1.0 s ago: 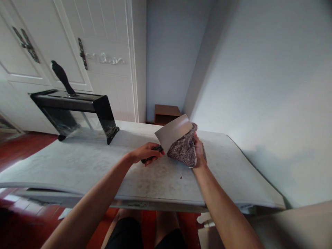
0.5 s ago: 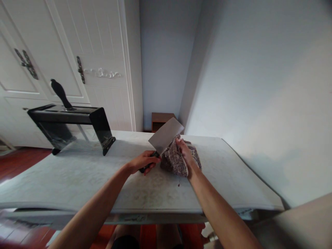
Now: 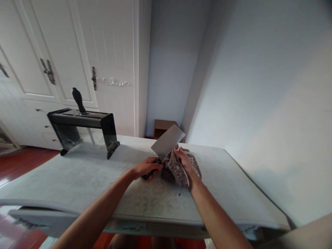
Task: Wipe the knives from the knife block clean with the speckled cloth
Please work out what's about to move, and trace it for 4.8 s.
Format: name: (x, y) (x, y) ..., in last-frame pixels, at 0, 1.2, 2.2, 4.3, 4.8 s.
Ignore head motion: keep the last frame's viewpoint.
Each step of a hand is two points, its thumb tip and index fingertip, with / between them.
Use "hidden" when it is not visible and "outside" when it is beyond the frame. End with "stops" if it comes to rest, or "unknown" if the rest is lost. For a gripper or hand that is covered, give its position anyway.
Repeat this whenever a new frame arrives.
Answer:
steel cleaver with black handle: (165, 145) (172, 141) (168, 138) (172, 143) (169, 138)
brown speckled cloth: (180, 168) (180, 169) (176, 168) (176, 176) (175, 173)
left hand: (165, 166)/(159, 168) (165, 161)/(158, 162) (157, 149)/(158, 158) (158, 149)/(158, 164) (156, 147)/(157, 162)
right hand: (174, 151)/(172, 149) (169, 153)/(171, 152) (168, 156)/(168, 153) (171, 158)/(171, 160) (173, 154)/(168, 155)

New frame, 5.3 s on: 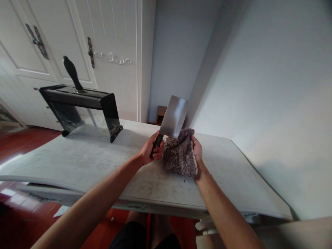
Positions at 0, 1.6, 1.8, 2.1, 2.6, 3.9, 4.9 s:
steel cleaver with black handle: (171, 122) (171, 132) (171, 129) (178, 126) (175, 125) stops

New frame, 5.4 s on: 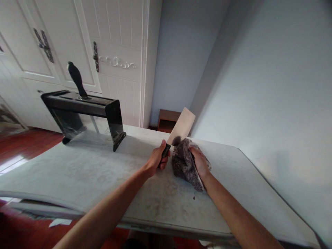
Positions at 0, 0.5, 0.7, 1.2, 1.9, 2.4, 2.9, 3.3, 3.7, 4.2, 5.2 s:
steel cleaver with black handle: (178, 132) (175, 132) (177, 133) (182, 143) (184, 146) (189, 147) (180, 136) (182, 138) (187, 141) (185, 141) (181, 138)
brown speckled cloth: (188, 164) (188, 163) (189, 163) (190, 165) (198, 161) (192, 159) (186, 163) (187, 166) (187, 166) (188, 164) (194, 158)
left hand: (165, 140)/(168, 155) (163, 138)/(167, 154) (164, 139)/(168, 155) (169, 143)/(167, 160) (171, 147)/(165, 158) (177, 157)/(169, 156) (172, 153)/(166, 152) (170, 153)/(167, 149) (170, 155)/(169, 150) (171, 155)/(169, 149) (169, 149)/(168, 152)

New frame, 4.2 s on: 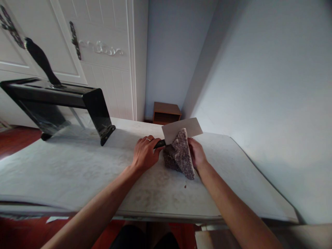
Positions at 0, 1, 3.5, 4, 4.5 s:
steel cleaver with black handle: (177, 132) (172, 129) (179, 129) (190, 128) (194, 133)
brown speckled cloth: (179, 155) (187, 149) (180, 157) hidden hidden
left hand: (163, 147)/(160, 141) (160, 141)/(159, 145) (164, 139)/(168, 151) (172, 151)/(177, 155) (174, 157)/(173, 154)
right hand: (185, 139)/(186, 142) (197, 139)/(194, 138) (179, 147)/(181, 144) unknown

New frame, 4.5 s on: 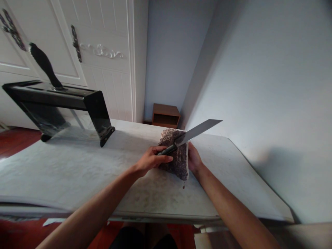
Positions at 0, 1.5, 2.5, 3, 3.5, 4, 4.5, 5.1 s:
steel cleaver with black handle: (192, 134) (179, 133) (178, 133) (177, 133) (178, 134) (178, 135) (177, 139) (176, 144)
brown speckled cloth: hidden (178, 158) (177, 158) (177, 158) (176, 158) (176, 159) (178, 160) (179, 166)
left hand: (173, 158)/(172, 155) (166, 154)/(168, 146) (165, 152)/(166, 145) (164, 152)/(166, 145) (163, 151)/(166, 145) (162, 152)/(166, 147) (168, 160)/(169, 146) (176, 165)/(176, 151)

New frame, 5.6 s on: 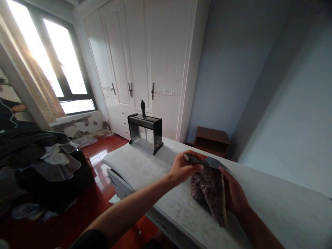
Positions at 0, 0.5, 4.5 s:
steel cleaver with black handle: (209, 163) (185, 136) (148, 114)
left hand: (209, 167)/(203, 159) (178, 122)/(175, 121) (153, 105)/(151, 99)

